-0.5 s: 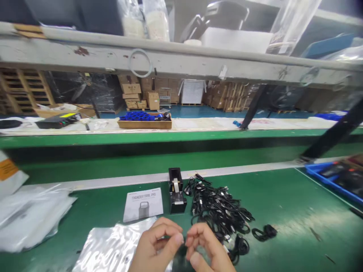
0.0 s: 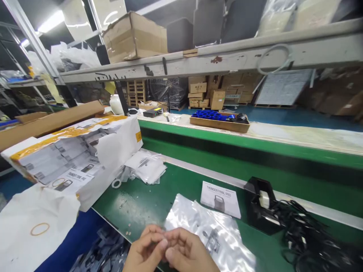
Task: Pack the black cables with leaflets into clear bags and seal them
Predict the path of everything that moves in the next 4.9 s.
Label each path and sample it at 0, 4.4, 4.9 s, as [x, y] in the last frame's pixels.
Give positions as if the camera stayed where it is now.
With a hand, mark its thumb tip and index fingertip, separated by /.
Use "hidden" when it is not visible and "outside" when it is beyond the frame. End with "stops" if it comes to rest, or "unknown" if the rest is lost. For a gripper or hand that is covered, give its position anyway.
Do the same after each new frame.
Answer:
Thunder Trail Pro leaflet: [220, 199] [222, 230] outside
right hand: [161, 249]/[161, 243] [245, 247]/[246, 223] outside

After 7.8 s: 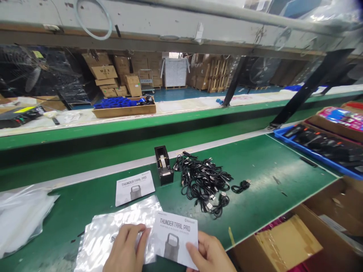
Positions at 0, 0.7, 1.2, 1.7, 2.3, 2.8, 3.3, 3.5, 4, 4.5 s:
Thunder Trail Pro leaflet: [175, 239] [139, 227] [130, 226] [120, 224] [122, 228] [122, 229] [122, 229] [122, 228] [123, 234] [125, 245]
clear plastic bag: [120, 238] [132, 227] [129, 226] [126, 225] [122, 230] [122, 230] [123, 230] [123, 229] [120, 235] [125, 240]
coiled black cable: hidden hidden [199, 189] [197, 192] [156, 226] [156, 219] [154, 224] [151, 221] [125, 239] [128, 262]
right hand: [182, 244]/[181, 247] [153, 238]/[158, 236] [201, 195]/[204, 191] [199, 194]/[197, 189] [160, 227]/[159, 220] [159, 221]/[157, 214] [155, 226]/[159, 217] [155, 231]/[156, 219] [132, 250]/[125, 242] outside/[133, 251]

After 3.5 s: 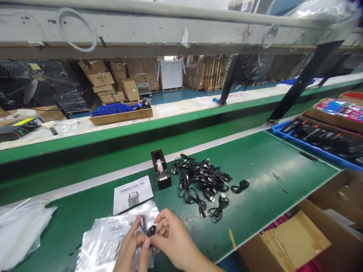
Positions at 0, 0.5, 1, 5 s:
Thunder Trail Pro leaflet: [118, 239] [117, 246] [115, 259] hidden
clear plastic bag: [119, 240] [114, 247] [115, 254] hidden
coiled black cable: [148, 230] [120, 250] outside hidden
left hand: [147, 243]/[148, 239] [129, 233]/[131, 232] [92, 271]/[127, 219] unknown
right hand: [152, 239]/[153, 226] [127, 263]/[120, 254] outside/[121, 267] [138, 201]/[131, 192]

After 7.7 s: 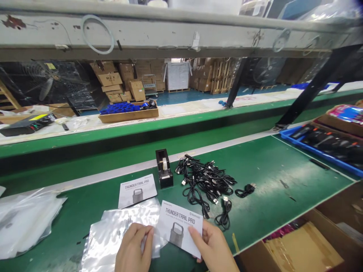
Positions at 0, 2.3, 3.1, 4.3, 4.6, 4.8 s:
Thunder Trail Pro leaflet: [180, 228] [131, 222] [129, 225] [122, 268] [140, 246] [136, 240]
clear plastic bag: [128, 234] [138, 223] [134, 227] [117, 265] [131, 250] [134, 238]
coiled black cable: [224, 215] [215, 215] [152, 224] [141, 252] [137, 262] [130, 254]
left hand: [152, 229]/[154, 233] [160, 229]/[159, 235] [152, 236]/[153, 237] [121, 260]/[139, 249] [124, 231]/[133, 231] [124, 229]/[127, 224]
right hand: [187, 226]/[184, 223] [211, 221]/[216, 231] [164, 222]/[160, 226] outside [154, 233]/[156, 228] [152, 234]/[152, 183]

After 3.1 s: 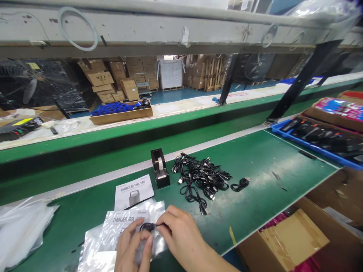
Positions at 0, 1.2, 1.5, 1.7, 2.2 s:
Thunder Trail Pro leaflet: [125, 229] outside [137, 251] [131, 245] [135, 243]
clear plastic bag: [130, 230] [115, 270] [129, 253] [132, 241] [134, 239]
coiled black cable: [148, 227] [141, 253] [138, 262] [130, 255] [136, 252]
left hand: [149, 238]/[151, 239] [115, 268]/[136, 254] [119, 237]/[129, 236] [119, 235]/[123, 229] [114, 225]/[121, 222]
right hand: [161, 223]/[157, 227] outside [147, 238]/[150, 233] [148, 238]/[146, 185] [150, 204]/[146, 216]

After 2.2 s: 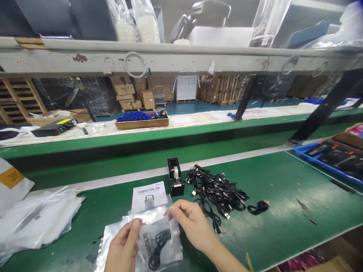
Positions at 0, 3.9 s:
Thunder Trail Pro leaflet: [149, 198] [188, 237]
clear plastic bag: [119, 243] [135, 243]
left hand: [139, 220]/[142, 220] [159, 236]/[157, 229]
right hand: [171, 207]/[167, 218] [199, 231]/[196, 232]

